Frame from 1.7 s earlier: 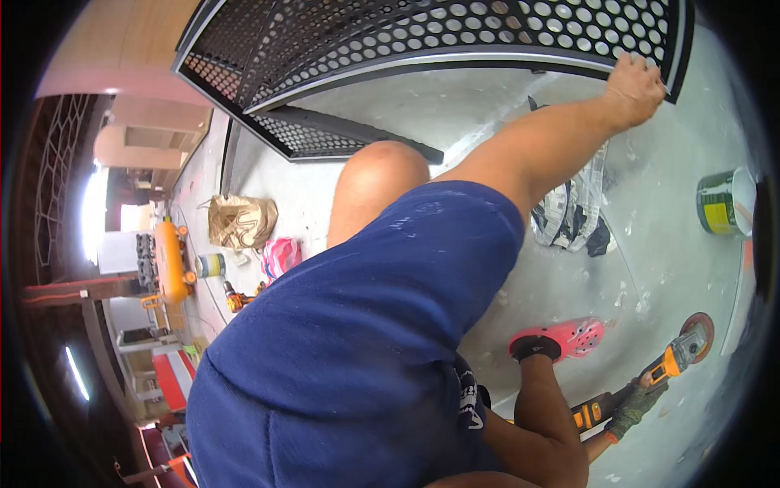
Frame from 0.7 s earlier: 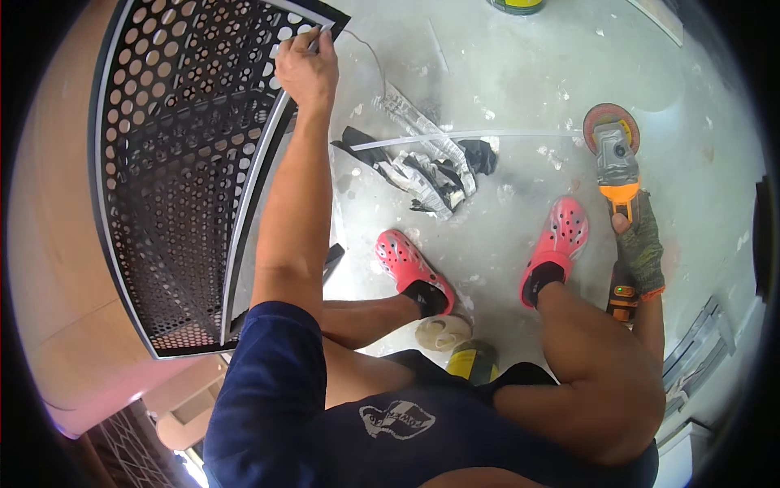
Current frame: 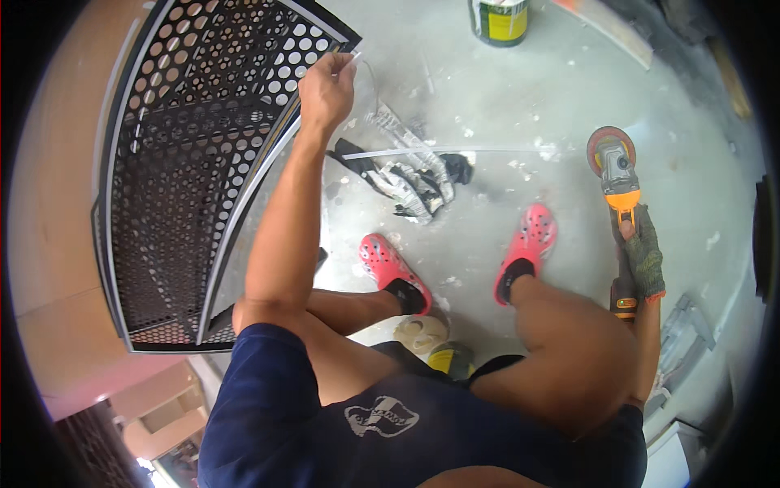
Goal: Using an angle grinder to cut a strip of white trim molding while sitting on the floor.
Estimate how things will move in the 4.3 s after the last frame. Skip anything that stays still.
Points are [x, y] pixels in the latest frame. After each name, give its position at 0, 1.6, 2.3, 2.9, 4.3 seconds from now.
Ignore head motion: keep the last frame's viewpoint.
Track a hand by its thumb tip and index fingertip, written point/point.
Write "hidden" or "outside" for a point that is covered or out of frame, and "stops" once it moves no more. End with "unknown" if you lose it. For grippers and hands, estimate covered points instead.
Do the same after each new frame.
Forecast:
orange cordless angle grinder: [624, 222] [376, 464] [427, 484] [412, 452] [400, 443]
long white trim strip: [249, 183] [193, 356] [201, 372] [198, 363] [198, 361]
left hand: [339, 69]/[333, 66] [286, 380]/[290, 371] [289, 381]/[291, 374] stops
right hand: [604, 256]/[607, 239] [387, 470]/[361, 445] outside/[414, 470] [424, 449]/[397, 431] [405, 432]/[384, 419]

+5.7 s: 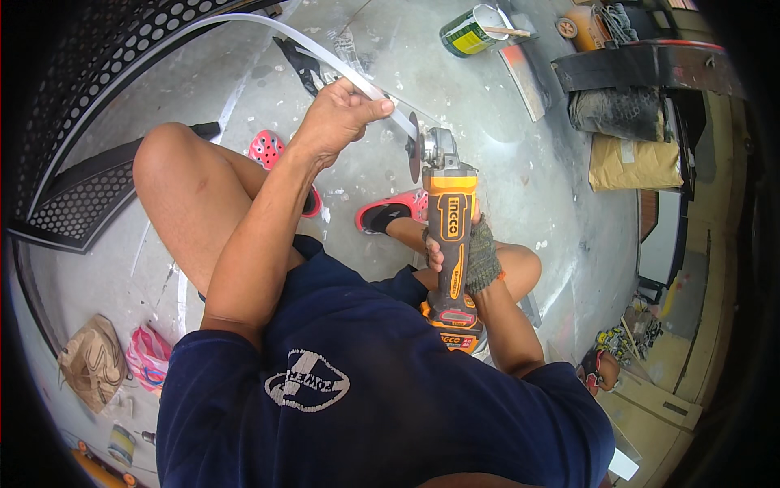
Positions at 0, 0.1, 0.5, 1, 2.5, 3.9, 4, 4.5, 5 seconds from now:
orange cordless angle grinder: [452, 237] [452, 236] [451, 235] [452, 236] [450, 228] [575, 113] [571, 116] [545, 129] [534, 135]
long white trim strip: [152, 51] [153, 50] [156, 50] [156, 48] [153, 40] outside outside outside outside
left hand: [395, 103]/[386, 99] [393, 103]/[384, 98] [391, 101]/[383, 97] [393, 102]/[383, 95] [395, 94]/[385, 88] outside outside outside outside
right hand: [484, 197]/[424, 213] [482, 197]/[423, 213] [476, 201]/[425, 215] [479, 202]/[426, 216] [480, 194]/[426, 210] [603, 115]/[576, 100] [598, 118]/[571, 103] [567, 130]/[543, 119] [554, 134]/[531, 126]

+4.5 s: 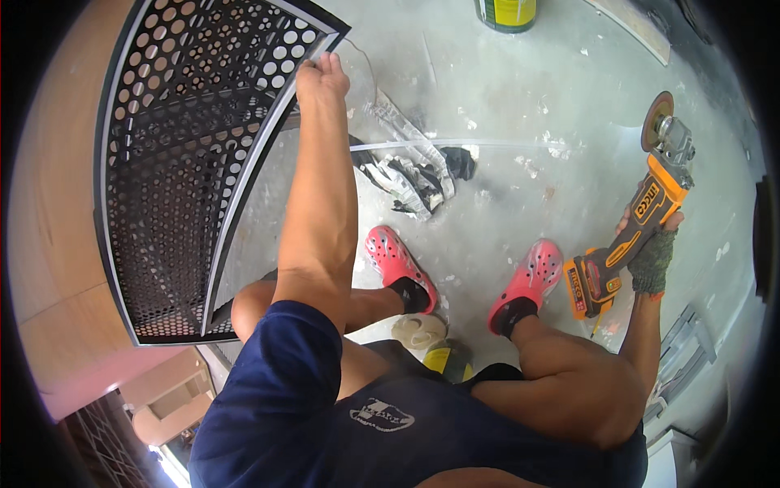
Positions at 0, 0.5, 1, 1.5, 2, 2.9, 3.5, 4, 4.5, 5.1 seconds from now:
orange cordless angle grinder: [641, 220] [627, 229] [629, 229] [632, 231] [640, 229] [639, 210] [642, 218] [643, 216] [642, 219] [656, 218]
long white trim strip: [243, 181] [250, 167] [251, 175] [247, 169] [255, 163] [276, 120] [284, 122] [286, 121] [282, 124] [235, 170]
left hand: [302, 63]/[312, 60] [295, 61]/[309, 55] [329, 55]/[315, 50] [328, 46]/[320, 41] [334, 45]/[329, 40] [342, 29]/[340, 25] [341, 35]/[338, 29] [342, 34]/[336, 29] [343, 35]/[338, 33] [334, 58]/[326, 66]
right hand: [683, 214]/[642, 185] [663, 220]/[626, 202] [664, 219]/[629, 199] [667, 227]/[632, 204] [671, 222]/[637, 205] [666, 199]/[640, 188] [667, 203]/[640, 191] [671, 205]/[644, 195] [673, 207]/[644, 195] [692, 196]/[658, 206]

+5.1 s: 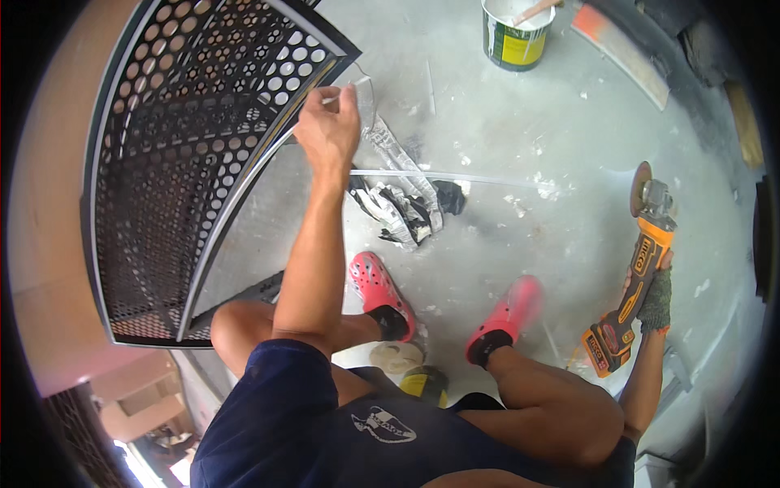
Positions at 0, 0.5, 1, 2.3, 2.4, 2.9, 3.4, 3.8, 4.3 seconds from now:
orange cordless angle grinder: [640, 271] outside outside [344, 485] [345, 485] [350, 486] outside [343, 487] [340, 482]
long white trim strip: [232, 199] [175, 319] [176, 348] [182, 348] [181, 348] [181, 348] [181, 346] stops
left hand: [348, 87]/[337, 95] [295, 294]/[291, 279] [274, 386]/[274, 375] [264, 390]/[263, 382] [264, 390]/[262, 381] [265, 391]/[263, 381] [264, 391]/[265, 370] stops

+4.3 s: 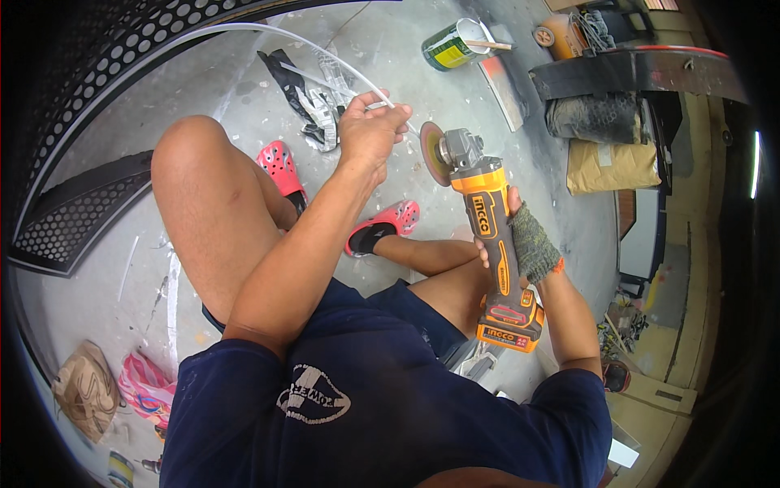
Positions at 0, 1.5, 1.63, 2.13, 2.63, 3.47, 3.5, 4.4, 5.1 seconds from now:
orange cordless angle grinder: [491, 233] [463, 238] [460, 238] [460, 240] [461, 239] [462, 238] [462, 238] [543, 163] [557, 109]
long white trim strip: [149, 60] [151, 49] [148, 50] [148, 56] [147, 60] [148, 59] [149, 59] [176, 14] outside
left hand: [410, 108]/[386, 96] [404, 94]/[393, 93] [400, 93]/[390, 92] [403, 95]/[392, 95] [404, 96]/[393, 96] [403, 97]/[393, 96] [403, 97]/[394, 95] [440, 29]/[429, 32] outside
right hand: [515, 185]/[477, 215] [502, 194]/[437, 213] [499, 193]/[433, 213] [498, 196]/[434, 215] [498, 196]/[434, 214] [498, 196]/[435, 213] [498, 195]/[435, 213] [585, 137]/[533, 135] [576, 102]/[552, 102]

